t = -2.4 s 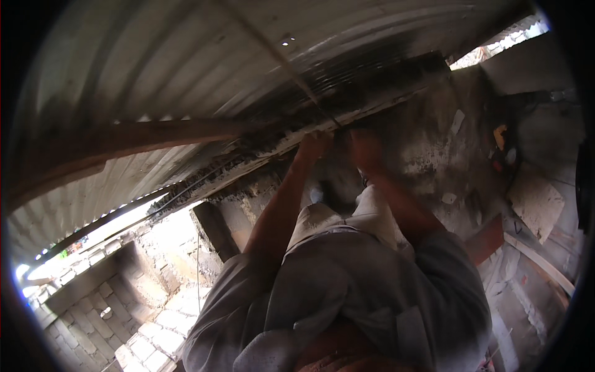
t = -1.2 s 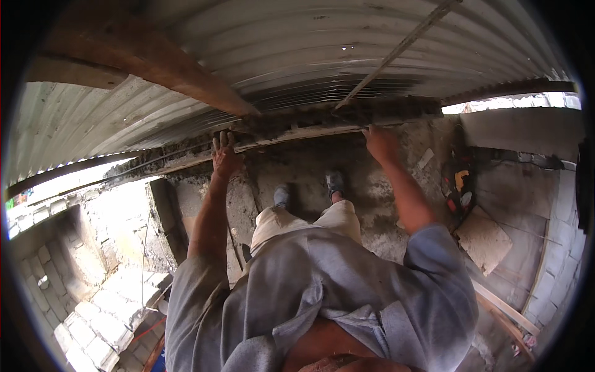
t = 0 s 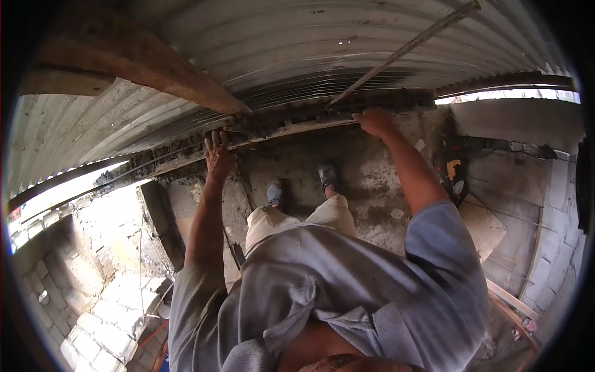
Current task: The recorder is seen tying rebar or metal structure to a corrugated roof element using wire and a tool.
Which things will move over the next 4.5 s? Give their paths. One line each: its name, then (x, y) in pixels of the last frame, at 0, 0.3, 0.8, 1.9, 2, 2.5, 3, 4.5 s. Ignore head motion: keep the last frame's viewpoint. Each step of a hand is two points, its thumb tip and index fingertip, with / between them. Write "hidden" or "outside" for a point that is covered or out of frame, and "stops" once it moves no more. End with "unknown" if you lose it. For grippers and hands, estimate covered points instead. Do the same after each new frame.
metal rebar tying hook: (350, 114) (349, 123) (343, 120) (343, 136) (358, 132) (409, 168) (421, 150) (297, 173)
left hand: (232, 154)/(222, 129) (234, 153)/(222, 129) (230, 155)/(220, 129) (231, 152)/(221, 131) (247, 156)/(238, 143) (323, 116)/(319, 110) (319, 108)/(312, 104) (345, 310)/(345, 310)
right hand: (356, 115)/(365, 115) (357, 121)/(362, 116) (355, 123)/(360, 127) (344, 133)/(333, 141) (355, 131)/(346, 140) (408, 168)/(401, 175) (420, 149)/(417, 157) (303, 173)/(309, 165)

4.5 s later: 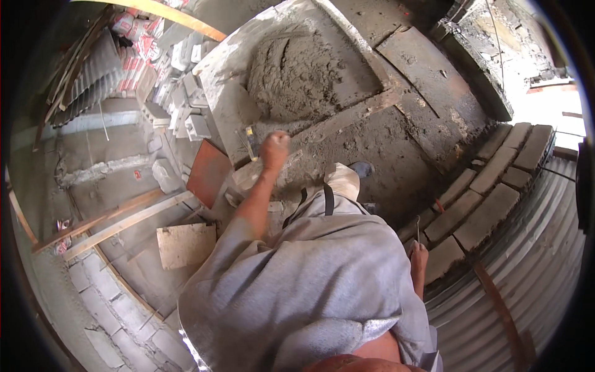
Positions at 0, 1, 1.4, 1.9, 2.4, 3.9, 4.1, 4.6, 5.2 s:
metal rebar tying hook: (418, 238) (434, 223) (454, 250) (465, 244) (478, 221) (442, 270) (441, 265) (439, 260) (444, 260)
short piece of tie wire: hidden hidden (447, 246) (460, 234) (483, 200) (470, 251) (467, 245) (463, 236) hidden
left hand: (291, 134)/(288, 132) (407, 168)/(409, 162) (453, 243)/(457, 238) (469, 229)/(469, 223) (486, 199)/(482, 201) (472, 254)/(469, 252) (471, 249)/(467, 247) (469, 240)/(469, 242) (466, 254)/(467, 257)
right hand: (415, 242)/(412, 249) (432, 219)/(428, 215) (447, 249)/(438, 249) (458, 241)/(450, 240) (473, 215)/(464, 216) (443, 270)/(440, 269) (439, 267)/(437, 264) (436, 262)/(433, 259) (444, 261)/(443, 256)

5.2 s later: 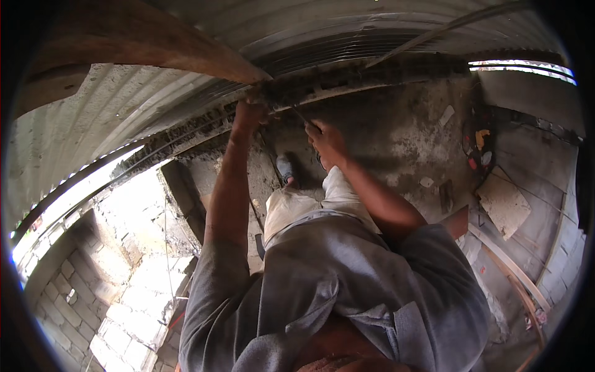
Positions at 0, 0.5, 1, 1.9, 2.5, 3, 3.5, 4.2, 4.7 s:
metal rebar tying hook: (308, 122) (304, 118) (285, 121) (286, 125) (282, 128) (285, 133) (296, 133) (288, 141) (277, 136)
left hand: (265, 101)/(262, 87) (259, 102)/(260, 84) (259, 97)/(267, 80) (261, 95)/(264, 83) (269, 114)/(269, 115) (262, 107)/(275, 111) (272, 105)/(281, 108) (276, 104)/(277, 108) (276, 105)/(269, 105)
right hand: (309, 124)/(307, 126) (305, 125)/(302, 130) (290, 123)/(289, 130) (286, 130)/(285, 136) (283, 134)/(285, 140) (290, 130)/(283, 132) (291, 140)/(296, 128) (291, 135)/(286, 145) (287, 135)/(289, 132)

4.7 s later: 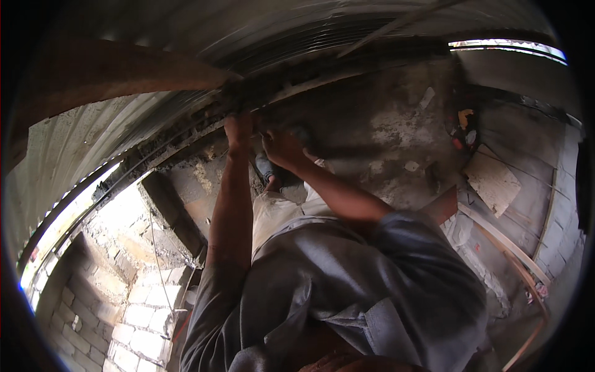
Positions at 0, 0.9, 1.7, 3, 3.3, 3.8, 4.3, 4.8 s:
metal rebar tying hook: (263, 133) (283, 105) (284, 121) (281, 120) (277, 124) (260, 124) (276, 129) (356, 138)
left hand: (262, 100)/(255, 100) (227, 129)/(224, 128) (208, 136)/(188, 113) (205, 137)/(188, 113) (204, 138)/(188, 113) (199, 139)/(185, 113) (214, 128)/(192, 107) (254, 104)/(248, 94)
right hand: (274, 131)/(276, 128) (297, 108)/(307, 107) (291, 124)/(288, 140) (283, 137)/(291, 135) (277, 142)/(289, 141) (259, 133)/(265, 145) (264, 129)/(264, 136) (349, 133)/(349, 140)

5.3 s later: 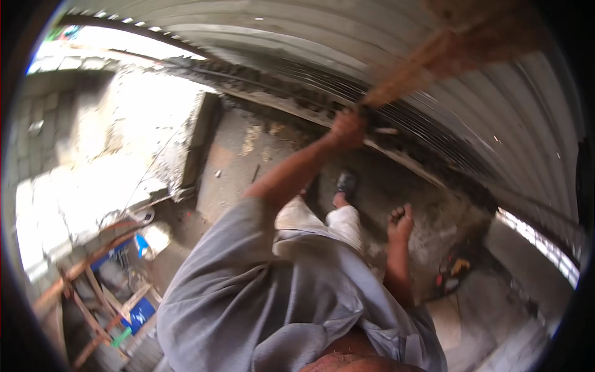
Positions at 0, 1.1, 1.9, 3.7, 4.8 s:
metal rebar tying hook: (405, 208) (401, 208) (308, 141) (279, 222) (206, 197)
left hand: (363, 129)/(357, 120) (336, 160)/(333, 151) (305, 281)/(301, 280) (338, 355)/(333, 357) (198, 220)/(200, 212)
right hand: (408, 202)/(405, 207) (400, 216)/(401, 219) (318, 145)/(323, 143) (287, 224)/(287, 214) (213, 210)/(220, 213)

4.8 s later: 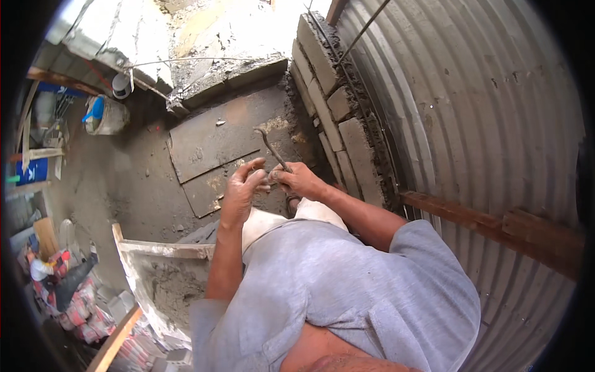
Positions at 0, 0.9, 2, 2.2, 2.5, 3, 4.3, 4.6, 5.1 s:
metal rebar tying hook: (276, 154) (281, 68) (337, 85) (335, 85) (339, 92) (299, 135) (307, 136) (315, 115) (316, 117)
short piece of tie wire: (266, 175) (270, 62) (332, 47) hidden hidden hidden hidden hidden hidden
left hand: (262, 169)/(263, 161) (269, 56)/(272, 62) (329, 48)/(329, 53) (338, 52)/(338, 56) (349, 54)/(351, 62) (336, 69)/(339, 70) (347, 64)/(344, 66) (350, 65)/(344, 66) (350, 63)/(351, 68)
right hand: (275, 172)/(273, 178) (271, 77)/(271, 84) (334, 87)/(333, 91) (335, 86)/(336, 90) (332, 91)/(332, 95) (301, 132)/(302, 136) (300, 134)/(299, 138) (309, 117)/(308, 123) (308, 116)/(307, 121)

